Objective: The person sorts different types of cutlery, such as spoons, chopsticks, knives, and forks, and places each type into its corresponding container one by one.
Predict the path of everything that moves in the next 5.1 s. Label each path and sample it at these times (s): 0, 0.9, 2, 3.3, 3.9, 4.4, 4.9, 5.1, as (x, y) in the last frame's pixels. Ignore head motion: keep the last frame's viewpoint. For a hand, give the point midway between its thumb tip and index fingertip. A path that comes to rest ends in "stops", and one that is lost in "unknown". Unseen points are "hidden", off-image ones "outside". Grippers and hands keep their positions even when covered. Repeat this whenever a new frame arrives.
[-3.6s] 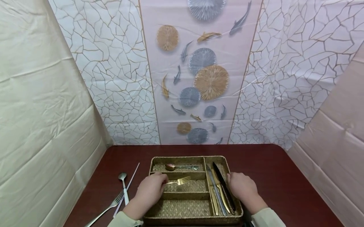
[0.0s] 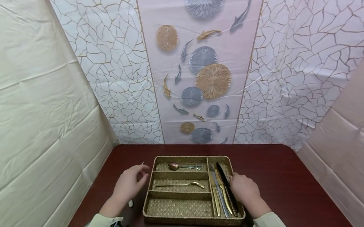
silver fork: (112, 205) (114, 203) (109, 205) (164, 179) (175, 184) (177, 186) stops
left hand: (153, 172) (119, 202) (112, 205) (167, 178) (182, 181) stops

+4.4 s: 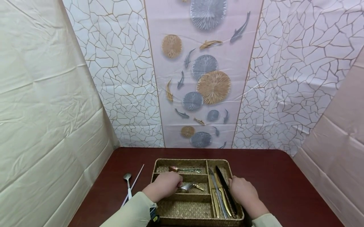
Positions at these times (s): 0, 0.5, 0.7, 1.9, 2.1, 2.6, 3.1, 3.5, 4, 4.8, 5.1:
white-handled spoon: (129, 188) (129, 188) (129, 188) (129, 188) (129, 188) (129, 188) (130, 188) (127, 188) (135, 173) (157, 162) (161, 161)
left hand: (180, 183) (179, 182) (179, 183) (168, 172) (159, 169) (139, 177) (134, 186) (132, 184) (142, 173) (167, 160) (172, 160)

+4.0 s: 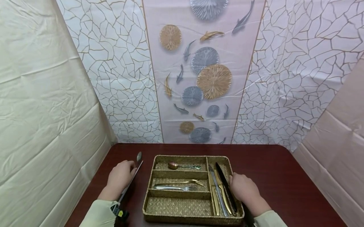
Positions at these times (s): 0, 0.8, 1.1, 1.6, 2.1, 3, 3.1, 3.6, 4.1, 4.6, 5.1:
white-handled spoon: (133, 172) (156, 160) (161, 159) (167, 161) (170, 166) (174, 168) stops
left hand: (140, 170) (166, 156) (171, 156) (175, 165) (177, 167) (175, 167) (173, 167) (164, 160) (146, 165) (137, 179) (135, 184)

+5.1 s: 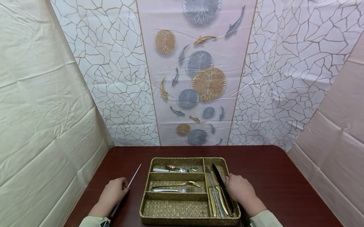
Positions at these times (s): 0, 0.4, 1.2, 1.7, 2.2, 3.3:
lilac chopstick: (127, 187) (129, 187) (135, 170) (160, 173) (173, 199) (176, 211)
left hand: (132, 187) (133, 187) (141, 167) (168, 173) (175, 196) (176, 206)

